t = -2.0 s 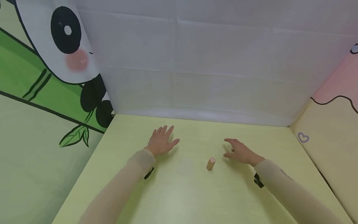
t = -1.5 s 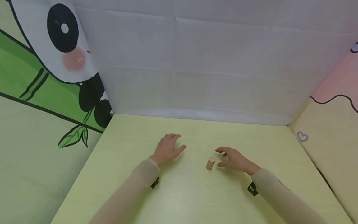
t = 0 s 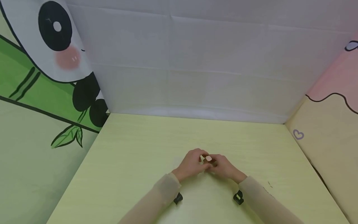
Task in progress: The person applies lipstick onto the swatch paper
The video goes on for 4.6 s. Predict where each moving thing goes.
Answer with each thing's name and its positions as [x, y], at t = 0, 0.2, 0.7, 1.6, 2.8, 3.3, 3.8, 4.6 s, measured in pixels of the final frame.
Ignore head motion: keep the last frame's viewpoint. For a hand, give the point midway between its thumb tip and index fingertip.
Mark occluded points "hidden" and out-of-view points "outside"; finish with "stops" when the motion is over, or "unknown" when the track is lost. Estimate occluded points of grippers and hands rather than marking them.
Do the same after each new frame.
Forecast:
rose-gold lipstick tube: [208, 164] [207, 164] [207, 166] [211, 165] [215, 165] stops
left hand: [206, 160] [205, 161] [205, 162] [203, 159] [199, 158] [199, 159] [199, 162] [199, 163]
right hand: [199, 165] [198, 164] [198, 166] [202, 166] [209, 167] stops

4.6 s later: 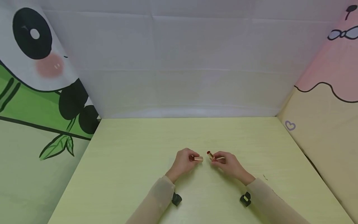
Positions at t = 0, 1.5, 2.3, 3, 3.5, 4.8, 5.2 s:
rose-gold lipstick tube: [212, 157] [212, 157] [212, 158] [207, 154] [206, 156] [203, 156] [203, 155]
left hand: [194, 159] [196, 162] [196, 163] [197, 154] [198, 153] [196, 150] [195, 150]
right hand: [206, 161] [207, 161] [206, 161] [202, 158] stops

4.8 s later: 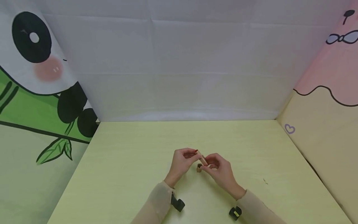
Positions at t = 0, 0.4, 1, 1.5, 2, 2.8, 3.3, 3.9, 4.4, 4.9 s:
rose-gold lipstick tube: [202, 159] [202, 158] [203, 159] [203, 158] [203, 158] [203, 159] [203, 155] [201, 153] [197, 152] [188, 157]
left hand: [195, 153] [195, 154] [194, 154] [194, 154] [195, 154] [195, 153] [193, 153] [176, 159] [169, 167] [169, 167]
right hand: [198, 163] [199, 161] [200, 158] [199, 161] [199, 161] [199, 161] [200, 157] [199, 154] [192, 152] [179, 157]

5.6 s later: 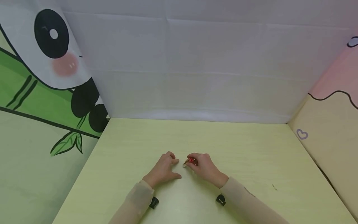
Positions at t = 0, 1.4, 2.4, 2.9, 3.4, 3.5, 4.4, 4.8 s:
rose-gold lipstick tube: [190, 161] [196, 156] [202, 157] [206, 153] [207, 152] [207, 152] [205, 156] [204, 156]
left hand: [175, 167] [177, 166] [183, 161] [195, 158] [199, 152] stops
right hand: [181, 161] [190, 156] [200, 157] [203, 155] [204, 155] [204, 155] [200, 157] [198, 158]

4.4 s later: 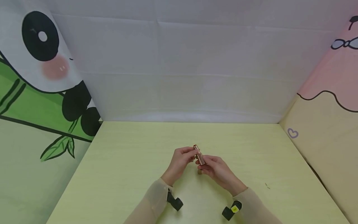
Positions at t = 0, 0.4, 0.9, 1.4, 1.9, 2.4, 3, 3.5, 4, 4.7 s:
left hand: [194, 150] [193, 150] [194, 151] [194, 151] [194, 150] [194, 151] [195, 152] [195, 152] [197, 161] [198, 169]
right hand: [195, 157] [193, 158] [193, 159] [192, 158] [193, 159] [192, 159] [193, 160] [195, 160] [201, 155] [203, 156]

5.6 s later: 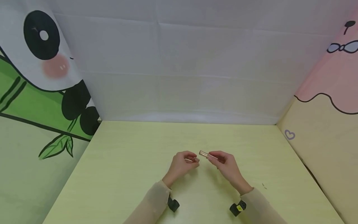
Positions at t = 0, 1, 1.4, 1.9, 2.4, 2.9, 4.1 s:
rose-gold lipstick tube: [208, 156] [207, 158] [207, 160] [208, 161] [207, 161] [202, 162] hidden
rose-gold lipstick cap: [190, 161] [193, 156] [193, 156] [197, 157] [198, 158] [198, 157] [199, 163]
left hand: [193, 160] [191, 156] [191, 156] [195, 157] [196, 158] [196, 158] [198, 165]
right hand: [203, 156] [202, 158] [201, 159] [200, 160] [198, 160] [195, 164] [192, 168]

